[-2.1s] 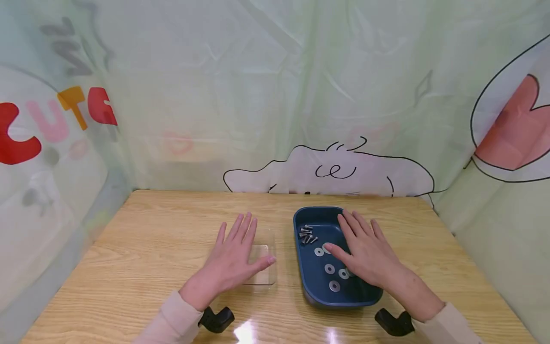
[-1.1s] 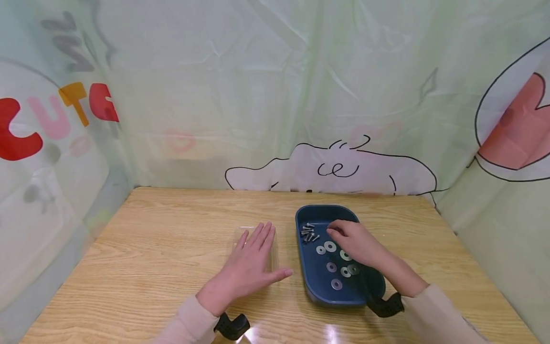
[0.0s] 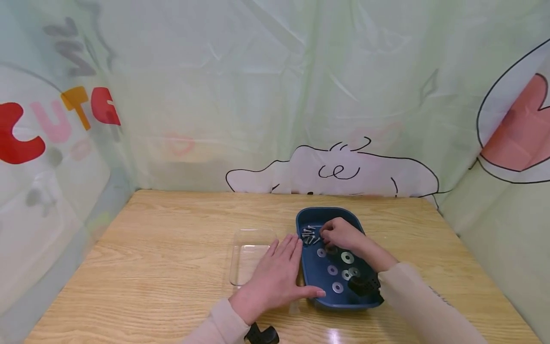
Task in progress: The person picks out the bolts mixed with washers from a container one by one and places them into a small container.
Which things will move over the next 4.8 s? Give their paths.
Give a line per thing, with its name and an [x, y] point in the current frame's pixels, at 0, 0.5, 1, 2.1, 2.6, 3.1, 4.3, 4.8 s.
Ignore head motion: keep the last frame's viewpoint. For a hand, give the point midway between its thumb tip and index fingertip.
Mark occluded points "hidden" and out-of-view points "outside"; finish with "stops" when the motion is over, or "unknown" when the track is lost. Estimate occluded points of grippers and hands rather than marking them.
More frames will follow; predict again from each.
small metal bolt: [316, 240] [316, 241] [311, 245] hidden hidden [306, 249] [305, 242] [298, 238]
right hand: [334, 233] [331, 238] [326, 244] [316, 241] [314, 243] [315, 243] [315, 234] [307, 231]

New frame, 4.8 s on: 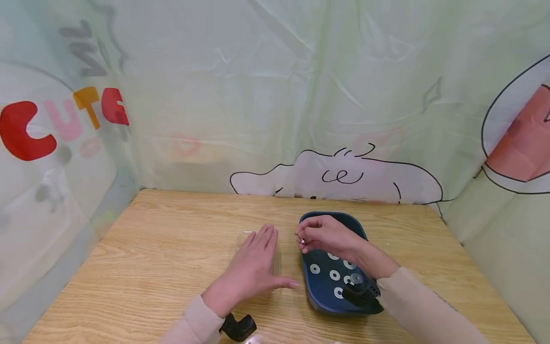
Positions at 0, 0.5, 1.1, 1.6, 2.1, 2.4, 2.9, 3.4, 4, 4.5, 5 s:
small metal bolt: [301, 241] [287, 241] [275, 242] [264, 249] [256, 255] [254, 257] [253, 258] [250, 259] [260, 252] stops
left hand: [299, 255] [277, 251] [259, 254] [261, 260] unknown
right hand: [310, 234] [294, 235] [282, 236] [272, 242] [265, 250] [263, 252] [264, 253] [263, 253] [273, 242] [298, 231] [321, 226]

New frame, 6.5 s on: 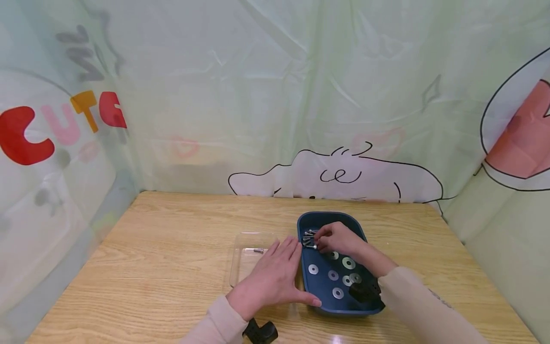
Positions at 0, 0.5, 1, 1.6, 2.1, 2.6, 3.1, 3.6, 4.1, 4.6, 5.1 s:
small metal bolt: [310, 246] [308, 249] hidden hidden hidden hidden [307, 254] [308, 250] [314, 244] [311, 239] [300, 238]
right hand: [329, 239] [322, 245] [319, 245] [317, 246] [316, 248] [315, 246] [316, 246] [319, 244] [325, 238] [321, 232] [309, 232]

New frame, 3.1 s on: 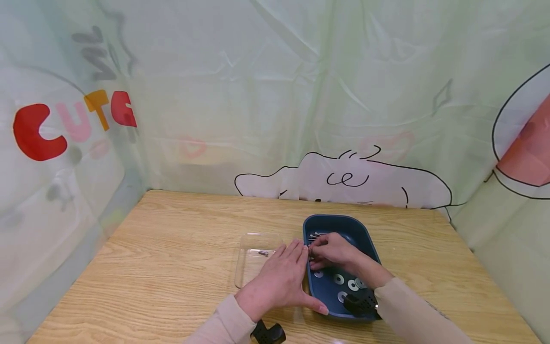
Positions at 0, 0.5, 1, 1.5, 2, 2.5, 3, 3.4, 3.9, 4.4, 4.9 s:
small metal bolt: [312, 257] [314, 253] [319, 247] [317, 242] [306, 240] [294, 242] [283, 245] [274, 249] [266, 256] [259, 260] [254, 262]
right hand: [321, 249] [325, 247] [331, 241] [327, 235] [316, 235] [303, 237] [291, 240] [282, 244] [274, 250] [268, 254] [263, 257]

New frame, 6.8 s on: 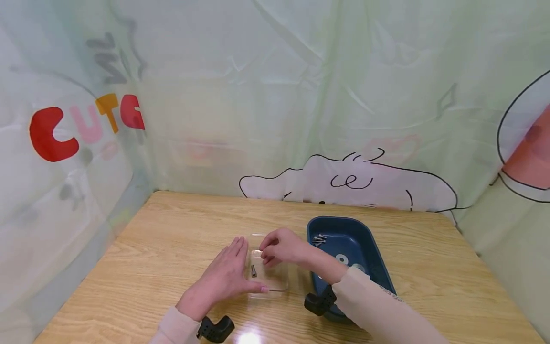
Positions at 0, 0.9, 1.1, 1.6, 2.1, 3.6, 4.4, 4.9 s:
right hand: [274, 250] [313, 228] [321, 226] [329, 236] [331, 238] [328, 244] stops

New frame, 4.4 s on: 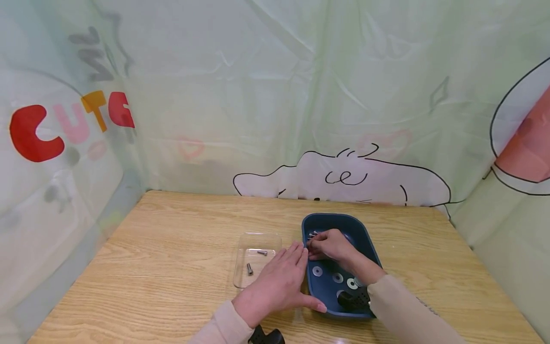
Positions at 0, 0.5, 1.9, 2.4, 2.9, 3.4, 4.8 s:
small metal bolt: hidden hidden [310, 243] [309, 238] [299, 238] [287, 241] [259, 261]
right hand: [321, 243] [321, 244] [322, 235] [319, 230] [310, 232] [298, 234] [266, 255]

